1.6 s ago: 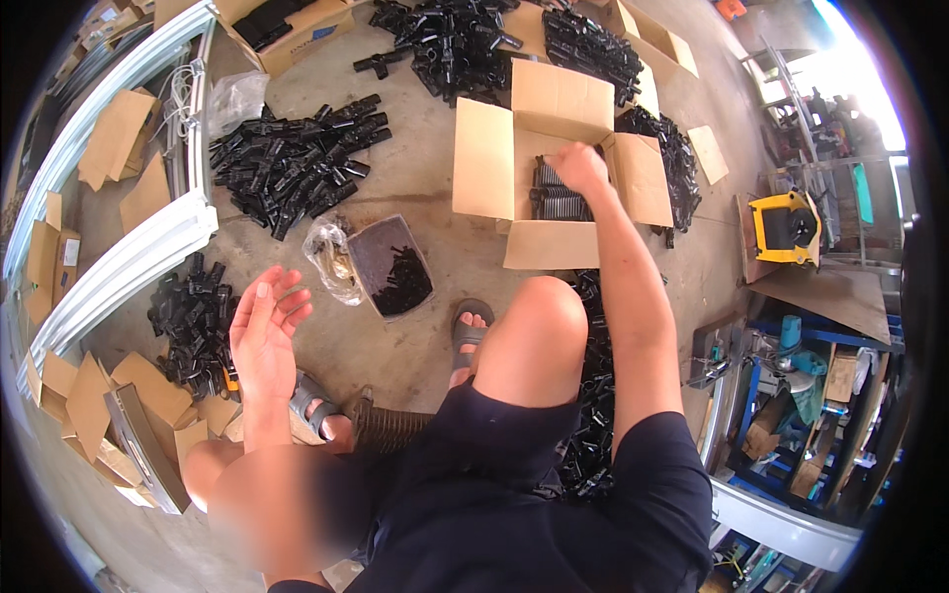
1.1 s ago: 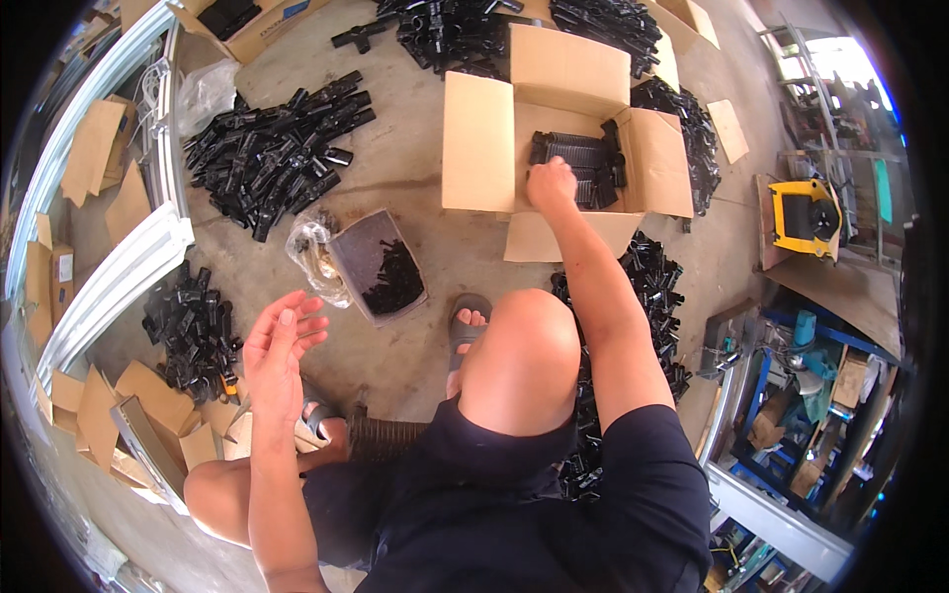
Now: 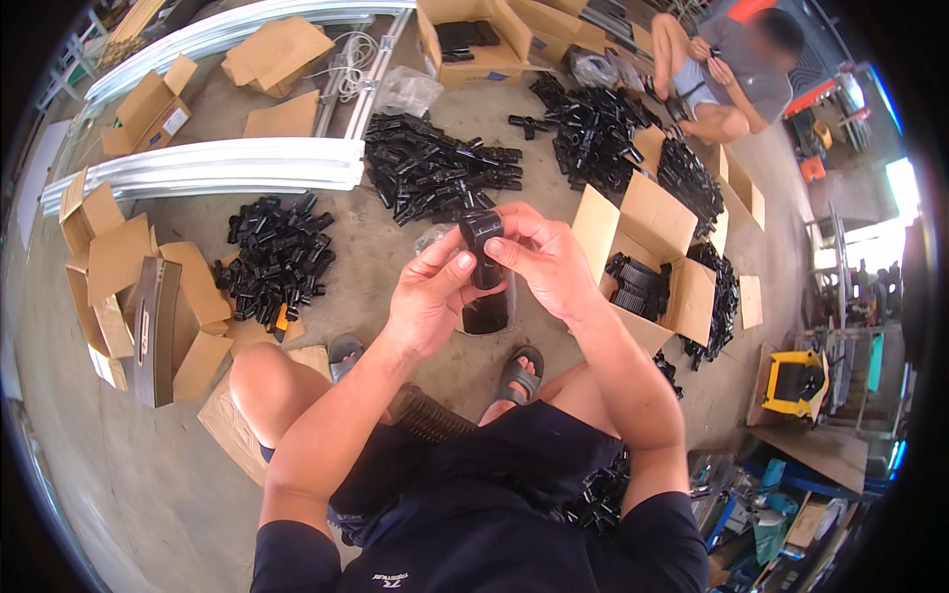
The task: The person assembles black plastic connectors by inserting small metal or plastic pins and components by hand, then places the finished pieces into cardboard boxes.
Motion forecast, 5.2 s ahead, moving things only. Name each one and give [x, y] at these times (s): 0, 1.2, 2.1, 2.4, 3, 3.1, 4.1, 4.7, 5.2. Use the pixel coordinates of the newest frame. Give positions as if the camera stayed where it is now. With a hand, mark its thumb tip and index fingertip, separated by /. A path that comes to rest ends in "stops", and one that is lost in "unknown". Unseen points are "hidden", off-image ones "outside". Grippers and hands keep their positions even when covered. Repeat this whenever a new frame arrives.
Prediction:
black pipe joint connector: [483, 246] [464, 245] [470, 252] [474, 256] [469, 252] [463, 237] [412, 204] [438, 230] [455, 255]
left hand: [464, 254]/[479, 222] [454, 275]/[448, 235] [455, 285]/[452, 245] [455, 286]/[453, 249] [462, 281]/[451, 229] [453, 269]/[429, 214] [410, 235]/[365, 172] [433, 256]/[410, 188] [443, 275]/[450, 207]
right hand: [489, 241]/[486, 231] [469, 268]/[471, 230] [470, 275]/[478, 231] [471, 270]/[474, 232] [488, 243]/[480, 221] [506, 214]/[485, 204] [481, 310]/[485, 303] [486, 274]/[485, 272] [480, 251]/[477, 242]

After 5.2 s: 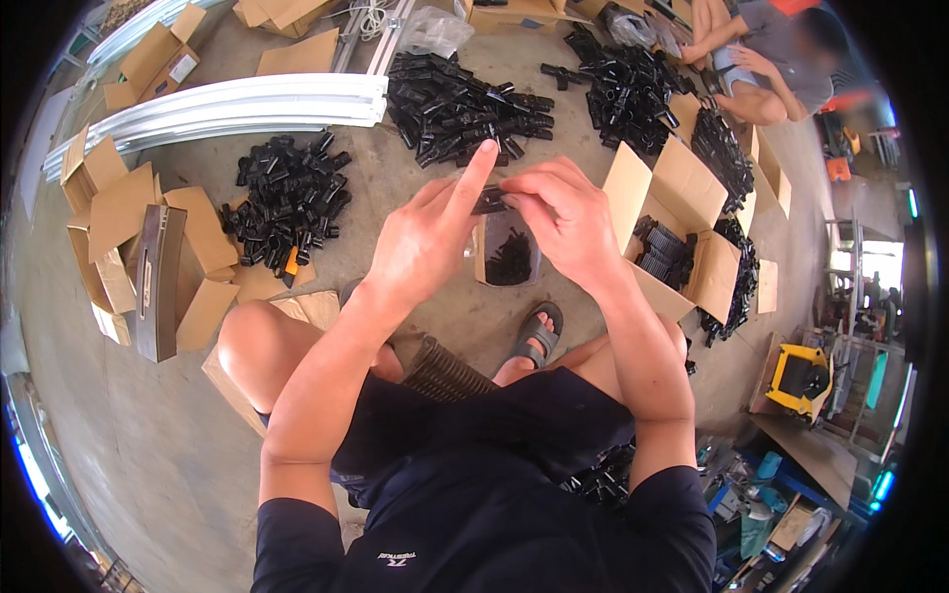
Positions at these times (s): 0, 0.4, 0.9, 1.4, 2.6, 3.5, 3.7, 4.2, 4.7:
black pipe joint connector: [491, 199] [489, 203] [487, 190] [433, 136] [511, 150] [506, 160] [500, 160] [498, 172] [492, 164]
left hand: [473, 221]/[491, 144] [471, 222]/[495, 151] [467, 211]/[475, 152] [424, 157]/[420, 131] [490, 161]/[489, 141] [492, 173]/[494, 154] [487, 173]/[490, 153] [484, 180]/[488, 161] [473, 184]/[476, 163]
right hand: [517, 197]/[516, 187] [510, 204]/[506, 197] [524, 174]/[523, 158] [454, 223]/[457, 221] [553, 148]/[547, 137] [530, 170]/[528, 158] [523, 169]/[524, 158] [523, 175]/[524, 166] [515, 179]/[514, 166]

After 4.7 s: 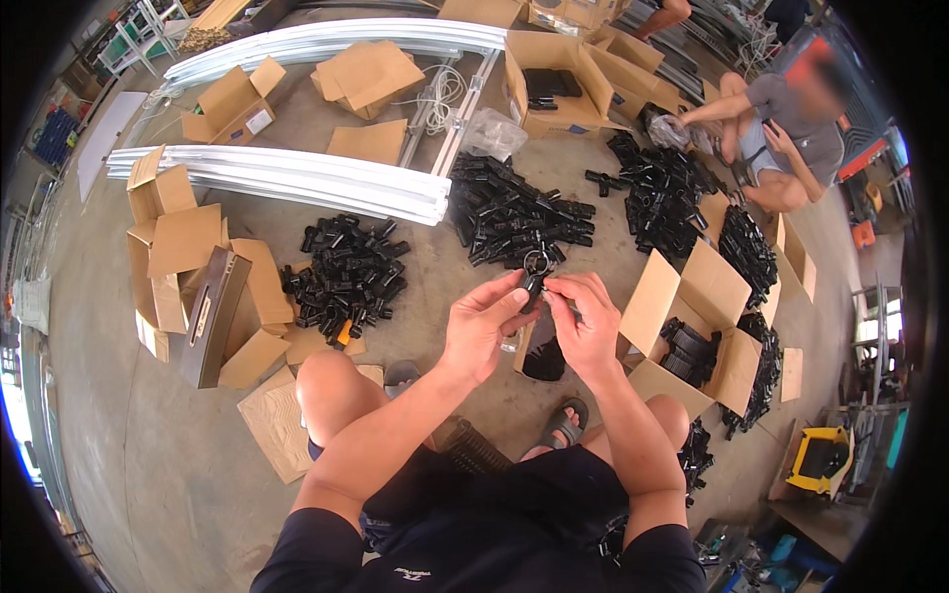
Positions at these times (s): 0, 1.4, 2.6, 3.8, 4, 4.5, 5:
black pipe joint connector: [534, 279] [533, 286] [537, 277] [536, 281] [548, 285] [558, 307] hidden
left hand: [517, 294]/[521, 276] [519, 294]/[521, 277] [521, 293]/[525, 277] [524, 292]/[527, 275] [529, 297]/[535, 280] [461, 275]/[461, 271] [483, 294]/[486, 286]
right hand: [551, 293]/[552, 283] [539, 288]/[553, 287] [541, 289]/[556, 295] [547, 287]/[562, 298] [552, 288]/[564, 299] [546, 298]/[564, 311] [717, 287]/[715, 301]

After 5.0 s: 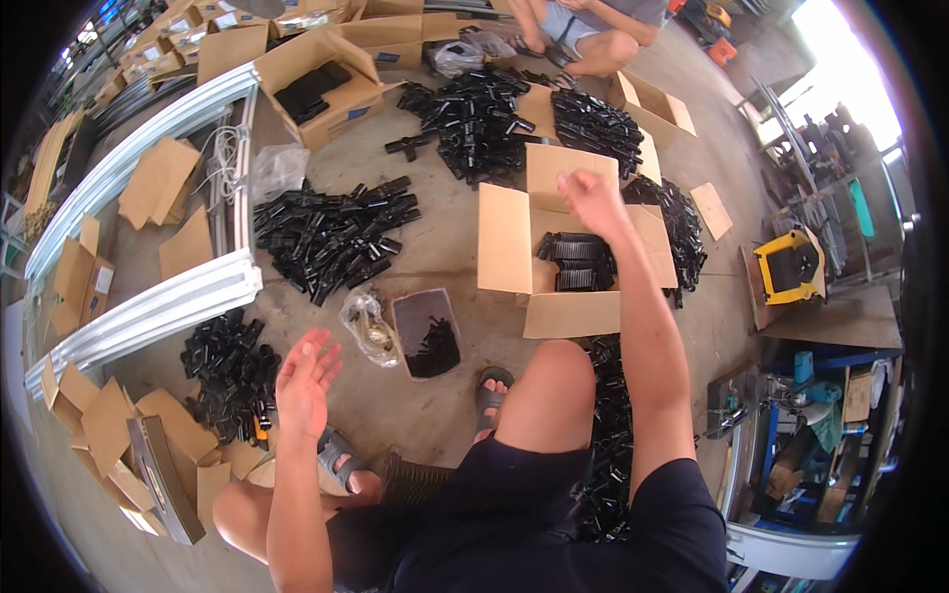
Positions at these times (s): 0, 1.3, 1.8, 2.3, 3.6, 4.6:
black pipe joint connector: hidden hidden [524, 224] [373, 310] [356, 312] [350, 314]
left hand: [303, 348]/[310, 334] [416, 364]/[417, 355] [413, 344]/[406, 327] [345, 319]/[379, 317] [358, 352]/[351, 325] [357, 354]/[338, 316]
right hand: [554, 183]/[563, 197] [543, 239]/[544, 237] [528, 196]/[520, 193] [371, 285]/[364, 278] [361, 293]/[351, 274] [360, 288]/[348, 271]

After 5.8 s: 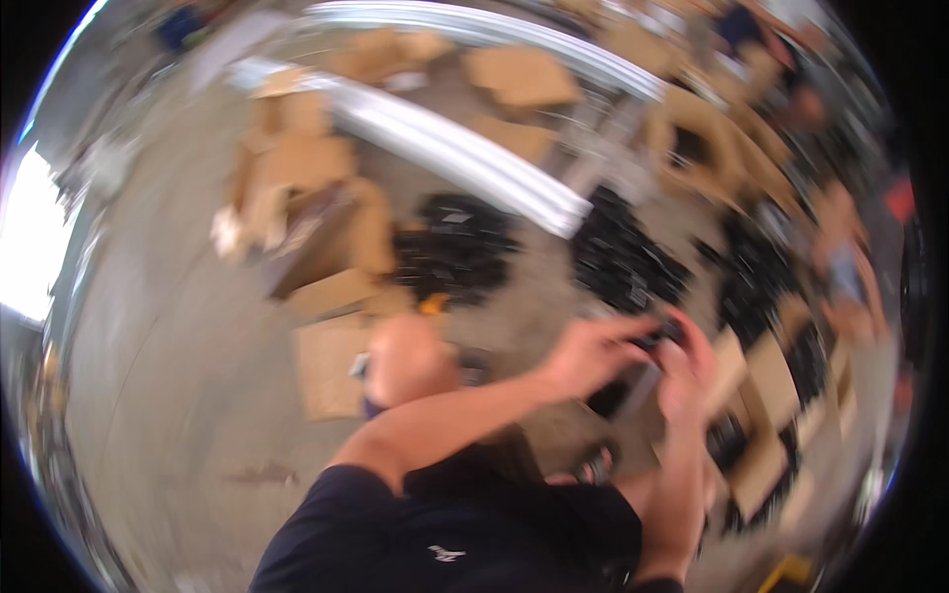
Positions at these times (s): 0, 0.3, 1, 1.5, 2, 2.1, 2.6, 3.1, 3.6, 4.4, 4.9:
black pipe joint connector: [657, 335] [667, 341] [664, 343] [653, 339] [647, 311] [672, 329] [669, 319] [668, 320] [688, 333] [643, 346] [640, 342]
left hand: [633, 353]/[650, 325] [637, 361]/[656, 330] [634, 367]/[649, 336] [635, 360]/[645, 330] [642, 340]/[642, 277] [644, 355]/[648, 289] [648, 353]/[655, 278] [645, 350]/[656, 275] [645, 355]/[663, 283] [621, 358]/[660, 305] [619, 351]/[661, 306]
right hand: [663, 347]/[668, 313] [666, 355]/[681, 320] [668, 356]/[682, 324] [674, 340]/[671, 316] [597, 344]/[601, 347] [584, 347]/[589, 350] [623, 369]/[627, 369] [636, 381]/[639, 379] [645, 365]/[650, 366] [660, 349]/[663, 340] [647, 347]/[649, 335]

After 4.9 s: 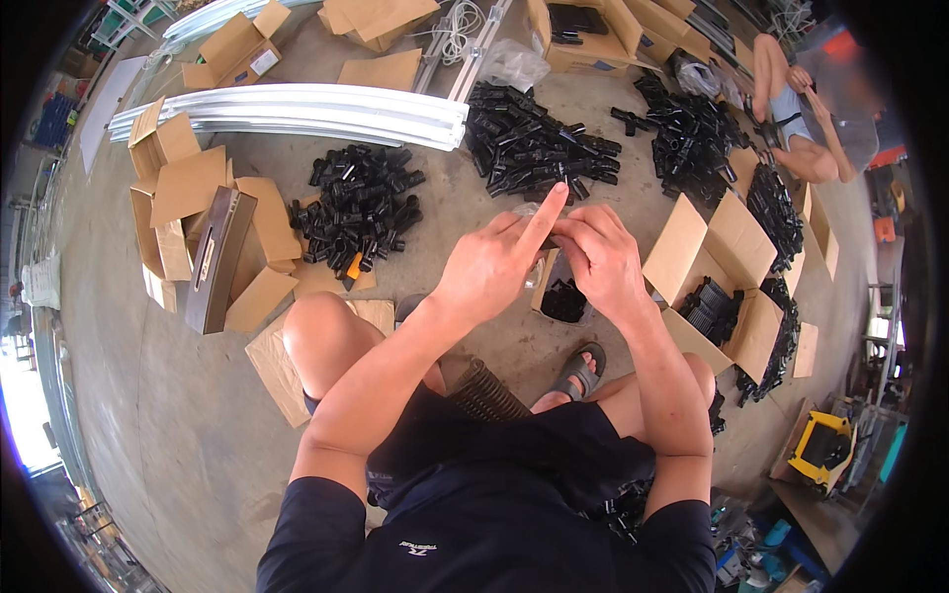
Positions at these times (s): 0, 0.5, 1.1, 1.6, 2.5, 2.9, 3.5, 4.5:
black pipe joint connector: [550, 237] [549, 232] [561, 222] [552, 215] [561, 221] [562, 223] stops
left hand: [533, 255]/[557, 189] [534, 251]/[542, 186] [550, 251]/[546, 214] [547, 241]/[542, 201] [555, 248]/[551, 200] stops
right hand: [563, 240]/[559, 227] [572, 240]/[571, 232] outside outside/[539, 588] [601, 214]/[591, 207] [533, 370]/[513, 347] [516, 574]/[479, 566] [538, 580]/[484, 577]

